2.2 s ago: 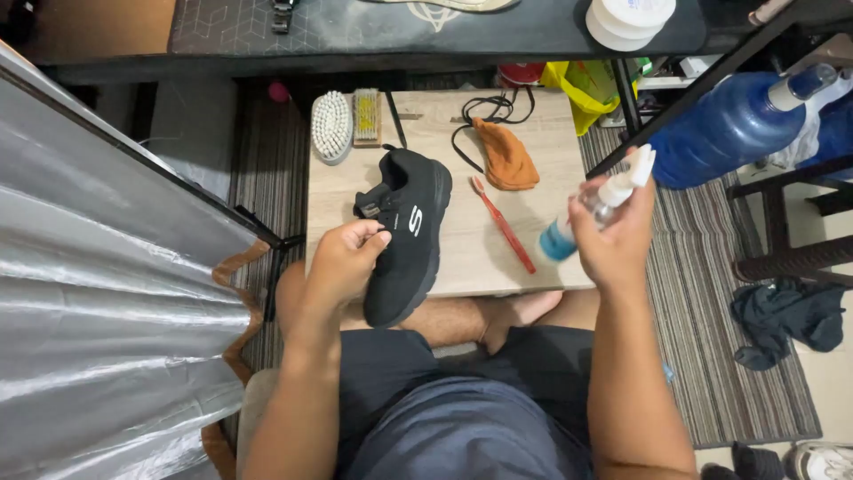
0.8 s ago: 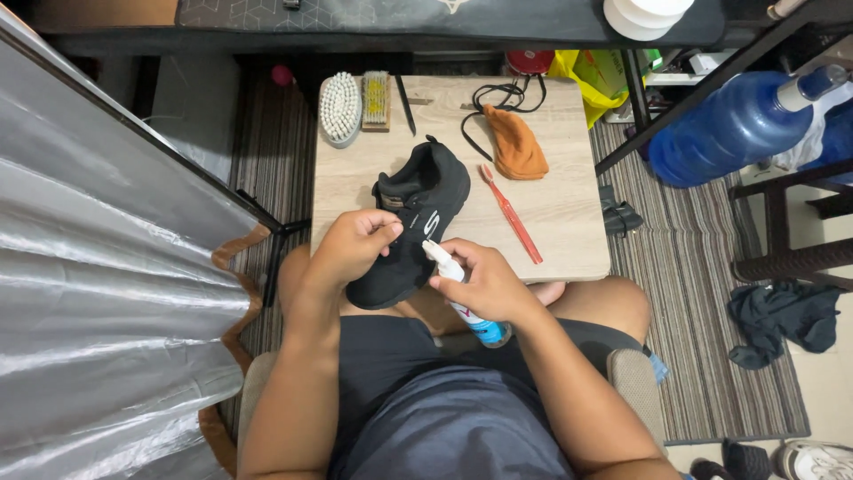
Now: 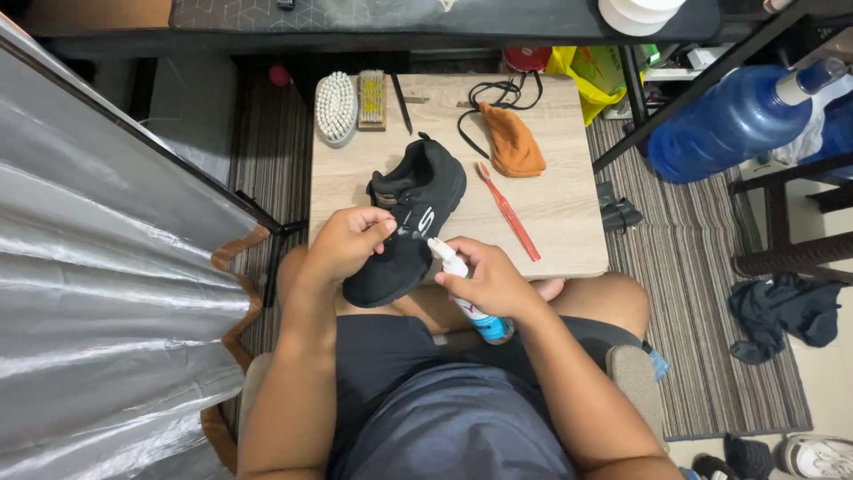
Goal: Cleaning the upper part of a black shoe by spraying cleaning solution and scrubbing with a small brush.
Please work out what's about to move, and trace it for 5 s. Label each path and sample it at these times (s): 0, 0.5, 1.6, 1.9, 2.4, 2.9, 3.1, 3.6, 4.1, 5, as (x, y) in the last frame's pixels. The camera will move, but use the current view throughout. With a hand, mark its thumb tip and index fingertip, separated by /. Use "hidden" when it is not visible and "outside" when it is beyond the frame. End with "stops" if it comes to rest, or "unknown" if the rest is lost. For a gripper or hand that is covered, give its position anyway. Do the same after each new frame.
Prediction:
black sneaker: (409, 221) (409, 219) (410, 221) (411, 220) (410, 219) (410, 218) (411, 219) (411, 217) (403, 215) (425, 236)
clear spray bottle with blue label: (471, 295) (478, 296) (586, 174) stops
red toothbrush: (508, 211) (508, 211) (508, 211) (508, 211) (479, 217) (458, 240) (469, 239) (467, 236) (469, 225) (484, 225)
left hand: (388, 222)/(396, 223) (386, 219)/(391, 218) (386, 223)/(396, 224) (389, 222)/(397, 223) (390, 220)/(396, 221) (391, 221)/(398, 222) (398, 226)/(405, 226) (396, 223)/(403, 226) (381, 216)/(389, 218) (399, 239)/(406, 240)
right hand: (438, 279)/(433, 259) (449, 279)/(442, 257) (596, 173)/(630, 152) (532, 222)/(540, 209) (491, 240)/(476, 214) (456, 240)/(455, 240) (463, 235)/(464, 236) (460, 232)/(467, 232) (463, 223)/(467, 224) (479, 203)/(492, 226)

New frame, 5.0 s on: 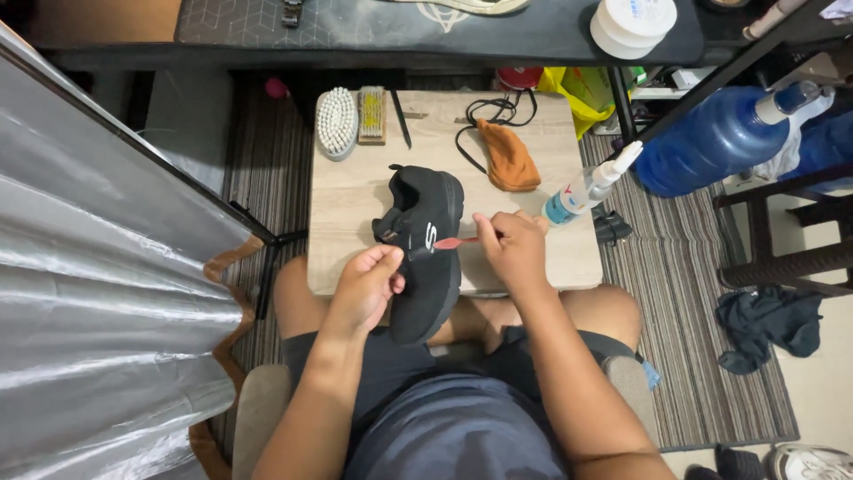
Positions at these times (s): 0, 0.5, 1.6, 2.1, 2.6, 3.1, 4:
red toothbrush: (482, 239) (482, 236) (492, 240) (480, 246) (456, 250) (479, 240) (474, 231)
right hand: (477, 218)/(490, 240) (482, 214)/(494, 238) (491, 218)/(505, 241) (478, 221)/(493, 246) (452, 227)/(470, 251) (473, 217)/(486, 241) (475, 209)/(485, 234)

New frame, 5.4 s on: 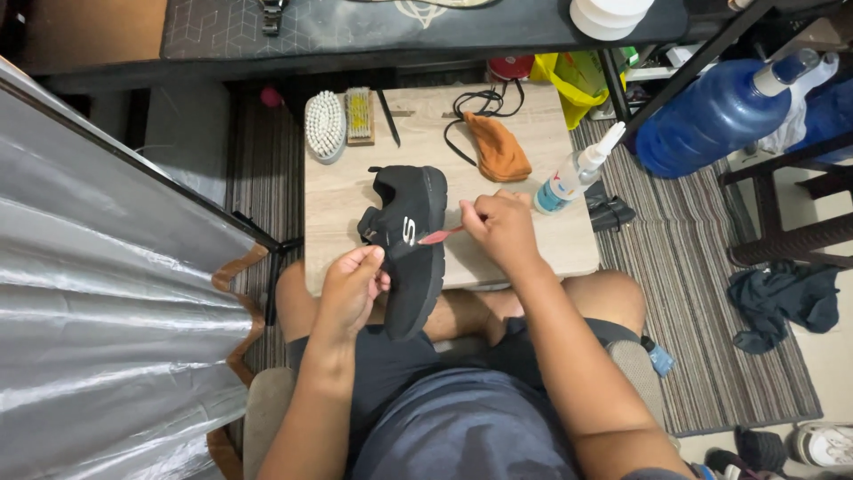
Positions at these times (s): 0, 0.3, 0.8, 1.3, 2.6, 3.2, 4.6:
red toothbrush: (467, 227) (456, 234) (455, 241) stops
left hand: (380, 250)/(387, 249) (382, 248)/(391, 247) (401, 251)/(408, 250) (403, 251)/(411, 250) (402, 252)/(409, 251) (403, 253)/(410, 251) (405, 254)/(400, 249)
right hand: (462, 203)/(478, 223) (448, 212)/(466, 232) (453, 217)/(471, 240) stops

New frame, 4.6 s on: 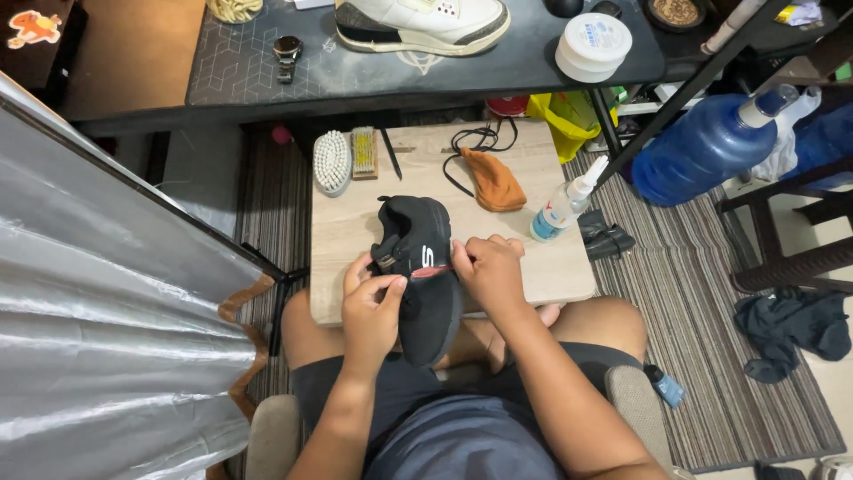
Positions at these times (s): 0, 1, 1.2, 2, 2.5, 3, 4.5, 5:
red toothbrush: (457, 265) (474, 263) (453, 267) (471, 265) (454, 268) (464, 264) (453, 269) (480, 266)
right hand: (453, 245)/(468, 265) (471, 241)/(486, 263) (447, 247)/(468, 269) (469, 242)/(483, 263) (449, 244)/(466, 265) (459, 244)/(475, 263) (452, 248)/(468, 271) (478, 244)/(492, 266)

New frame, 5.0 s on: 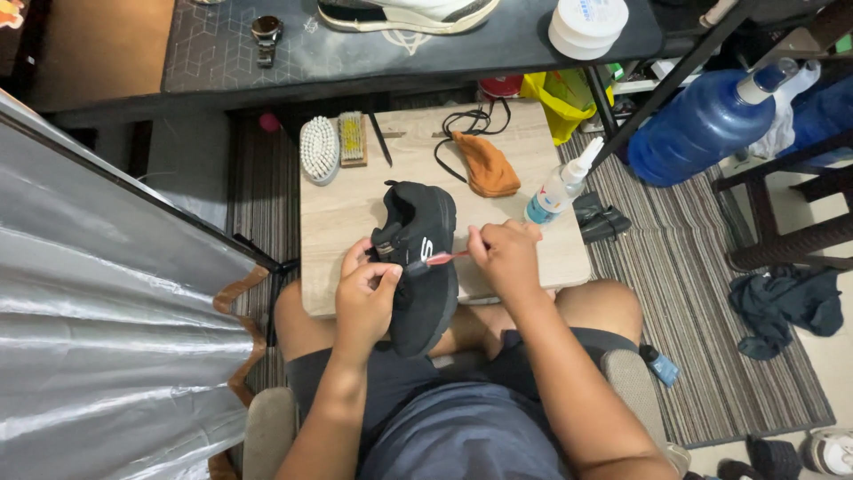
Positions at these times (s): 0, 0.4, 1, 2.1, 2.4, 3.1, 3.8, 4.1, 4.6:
red toothbrush: (473, 252) (470, 254) (457, 260) (472, 259) (450, 264) (464, 268) (467, 263) (450, 265) (471, 256)
left hand: (397, 270)/(396, 268) (395, 270)/(396, 268) (394, 269)/(395, 267) (386, 269)/(386, 271) (383, 273)/(382, 275) (388, 276)/(387, 278) (378, 273)/(379, 274) (384, 272)/(385, 273) (385, 273)/(386, 275)
right hand: (471, 230)/(486, 253) (470, 229)/(484, 252) (456, 240)/(473, 261) (467, 238)/(482, 258) (448, 245)/(463, 265) (462, 249)/(476, 269) (461, 245)/(475, 266) (443, 247)/(459, 269) (465, 237)/(478, 259)

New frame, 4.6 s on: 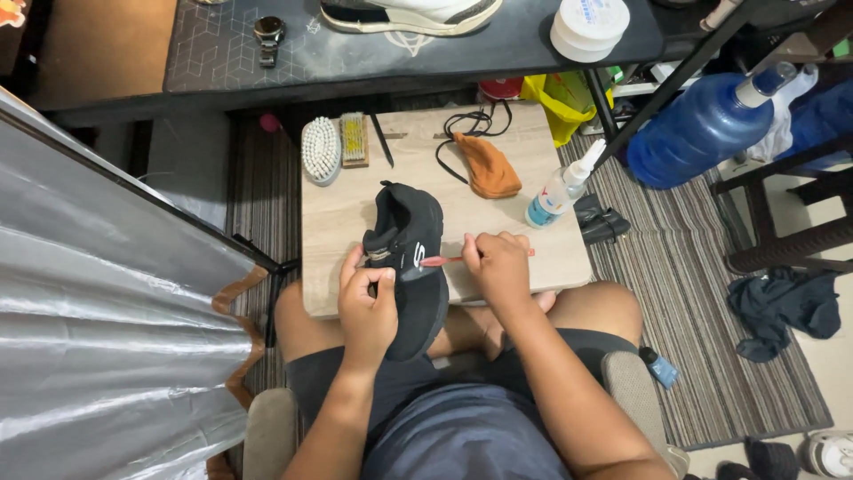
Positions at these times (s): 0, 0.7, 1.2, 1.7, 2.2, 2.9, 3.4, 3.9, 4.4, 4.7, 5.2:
black sneaker: (411, 267) (401, 266) (402, 266) (404, 263) (396, 263) (396, 263) (397, 263) (394, 261) (406, 263) (416, 262) (418, 260)
red toothbrush: (472, 257) (472, 255) (476, 252) (452, 259) (465, 251) (444, 267) (461, 248) (460, 248) (470, 247) (455, 261) (468, 257)
left hand: (387, 274)/(387, 276) (378, 272)/(378, 275) (377, 274)/(378, 275) (382, 272)/(382, 275) (370, 268)/(371, 272) (368, 267)/(370, 273) (370, 269)/(372, 273) (369, 266)/(372, 271) (379, 270)/(380, 272) (399, 270)/(397, 271) (399, 270)/(398, 273)
right hand: (466, 238)/(478, 260) (463, 236)/(476, 256) (469, 233)/(483, 254) (445, 237)/(458, 259) (462, 232)/(473, 252) (437, 247)/(451, 265) (457, 230)/(470, 249) (451, 227)/(465, 246) (461, 228)/(475, 247) (448, 241)/(463, 260) (459, 238)/(473, 259)

